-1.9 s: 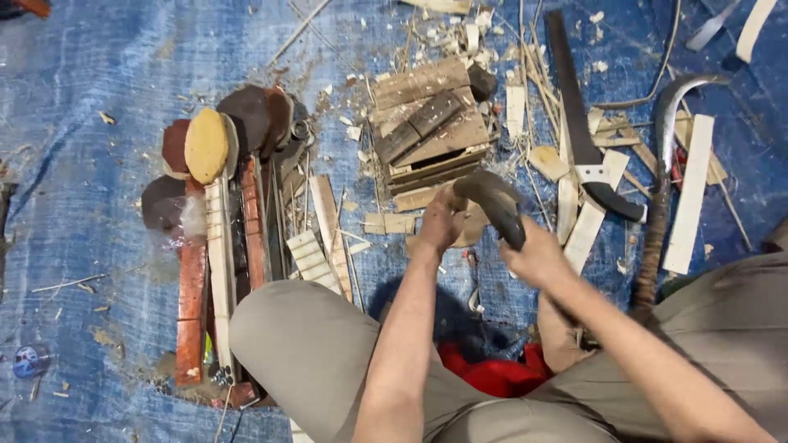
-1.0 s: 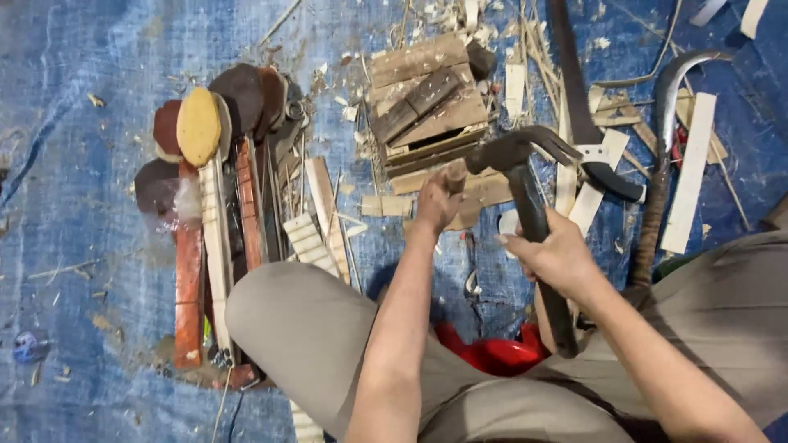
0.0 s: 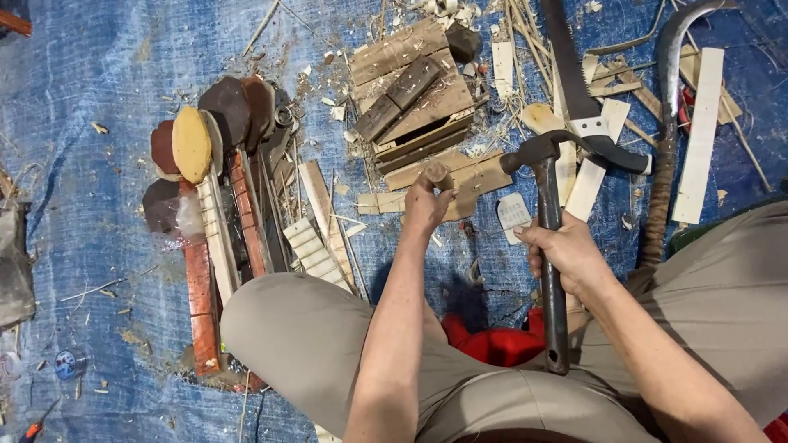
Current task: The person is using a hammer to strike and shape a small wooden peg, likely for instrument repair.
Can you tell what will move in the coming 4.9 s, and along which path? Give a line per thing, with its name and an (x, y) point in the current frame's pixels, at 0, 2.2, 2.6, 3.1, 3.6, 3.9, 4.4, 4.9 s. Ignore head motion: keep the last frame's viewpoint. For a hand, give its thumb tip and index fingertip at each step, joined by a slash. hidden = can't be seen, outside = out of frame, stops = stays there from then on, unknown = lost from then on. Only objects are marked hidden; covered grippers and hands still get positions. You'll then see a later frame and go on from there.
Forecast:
claw hammer with black handle: (549, 219) (506, 197) (562, 205) (550, 212) (547, 217) (545, 220) (530, 222) (610, 142)
round wooden peg-like chisel: (436, 178) (441, 178) (427, 159) (431, 167) (431, 166) (432, 167) (432, 158) (443, 160)
left hand: (456, 195)/(447, 179) (468, 189)/(454, 177) (446, 174)/(437, 164) (450, 181)/(440, 163) (451, 179)/(440, 163) (453, 179)/(443, 169) (451, 170)/(441, 164) (454, 178)/(446, 152)
right hand: (523, 234)/(532, 231) (491, 217)/(504, 200) (530, 221)/(540, 217) (524, 226)/(534, 225) (520, 232)/(531, 230) (521, 233)/(530, 231) (511, 240)/(523, 235) (544, 128)/(573, 110)

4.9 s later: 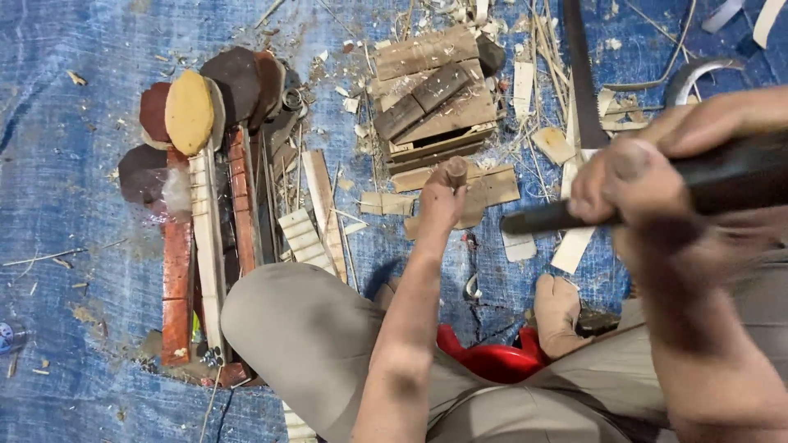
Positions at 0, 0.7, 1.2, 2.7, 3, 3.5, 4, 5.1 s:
claw hammer with black handle: (689, 182) (715, 136) (529, 217) (550, 203) (532, 227) stops
round wooden peg-like chisel: (454, 172) (452, 175) (438, 174) (434, 171) (436, 169) (434, 174) stops
left hand: (463, 191)/(458, 164) (466, 189)/(453, 188) (454, 187)/(444, 178) (453, 183)/(439, 171) (460, 182)/(448, 171) (456, 186)/(446, 175) (454, 185)/(445, 175) (453, 188)/(441, 180)
right hand: (615, 159)/(657, 146) (610, 98)/(670, 87) (505, 242)/(518, 238) (535, 211)/(543, 209) (518, 232)/(524, 233) stops

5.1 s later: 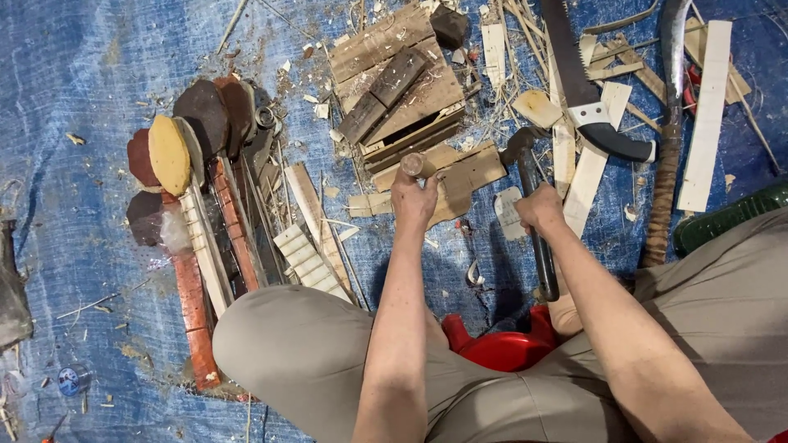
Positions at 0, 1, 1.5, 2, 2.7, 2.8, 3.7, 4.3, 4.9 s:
claw hammer with black handle: (533, 197) (581, 89) (488, 155) (481, 186) (545, 212) (540, 211) (530, 217) (641, 151) (640, 122)
round wooden peg-like chisel: (414, 166) (421, 158) (421, 166) (418, 169) (410, 164) (412, 164) (419, 167) (429, 163) (431, 165)
left hand: (436, 176)/(423, 170) (435, 170)/(423, 151) (440, 176)/(419, 155) (439, 176)/(423, 161) (432, 179)/(419, 171) (434, 178)/(423, 173) (439, 180)/(428, 169) (442, 180)/(429, 160) (448, 176)/(432, 169)
right hand: (526, 206)/(529, 205) (484, 91)/(528, 69) (472, 186)/(488, 169) (479, 211)/(487, 190) (516, 223)/(526, 224) (512, 224)/(522, 224) (505, 231)/(518, 229) (525, 141)/(570, 123) (519, 148)/(552, 105)

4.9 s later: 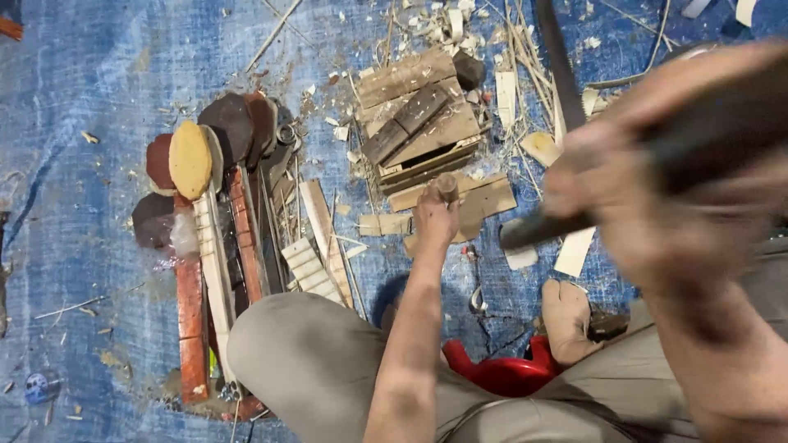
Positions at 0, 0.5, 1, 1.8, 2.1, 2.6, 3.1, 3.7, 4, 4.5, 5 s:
claw hammer with black handle: (683, 148) (514, 217) (545, 233) (532, 240) (530, 242) (527, 242) (525, 243) (524, 244) (523, 245) (524, 246) (535, 229)
right hand: (568, 164)/(607, 128) (497, 235)/(511, 233) (519, 247)/(532, 247) (511, 254)/(521, 254) (507, 255)/(520, 256) (506, 256)/(519, 256) (505, 258)/(517, 258) (504, 260)/(517, 259) (502, 260)/(516, 260) (504, 260)/(517, 260) (512, 251)/(524, 247)

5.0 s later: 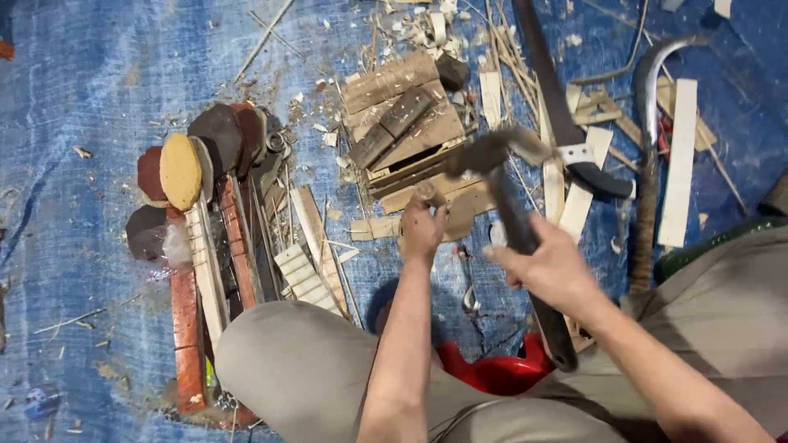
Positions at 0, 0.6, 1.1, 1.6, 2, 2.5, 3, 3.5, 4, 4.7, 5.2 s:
claw hammer with black handle: (517, 228) (504, 204) (631, 183) (529, 221) (538, 230) (529, 233) (525, 234) (668, 171) (517, 205) (502, 227) (544, 227)
round wooden peg-like chisel: (428, 196) (430, 193) (436, 187) (421, 181) (425, 186) (425, 187) (427, 188) (442, 189) (438, 192) (430, 189) (423, 189)
left hand: (447, 207)/(433, 203) (452, 203)/(440, 201) (452, 203)/(437, 194) (438, 193)/(421, 178) (443, 196)/(425, 177) (445, 199)/(428, 177) (446, 203)/(432, 181) (453, 204)/(443, 180) (454, 203)/(441, 179) (450, 200)/(436, 180) (440, 202)/(428, 181)
right hand: (496, 251)/(508, 246) (502, 227)/(516, 209) (507, 186)/(527, 198) (506, 245)/(516, 242) (513, 246)/(523, 245) (506, 248)/(517, 247) (503, 250)/(514, 250) (584, 173)/(609, 159) (492, 234)/(507, 219) (488, 247)/(502, 244) (518, 242)/(528, 239)

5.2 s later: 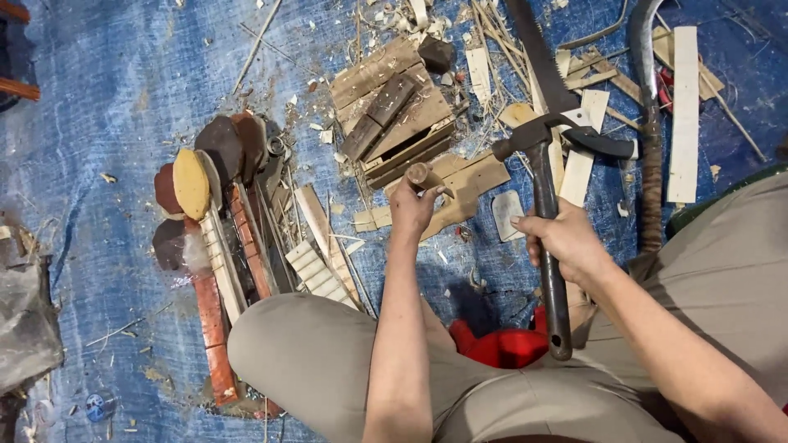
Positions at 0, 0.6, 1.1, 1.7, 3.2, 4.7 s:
claw hammer with black handle: (545, 206) (536, 209) (530, 213) (523, 214) (518, 217) (478, 202)
left hand: (441, 189)/(427, 168) (446, 191)/(433, 173) (444, 192)/(435, 172) (442, 192)/(433, 172) (448, 191)/(439, 171) (449, 188)/(444, 185)
right hand: (520, 223)/(530, 219) (511, 226)/(524, 224) (507, 230)/(519, 227) (504, 235)/(517, 232) (501, 238)/(513, 236) (483, 231)/(487, 202)

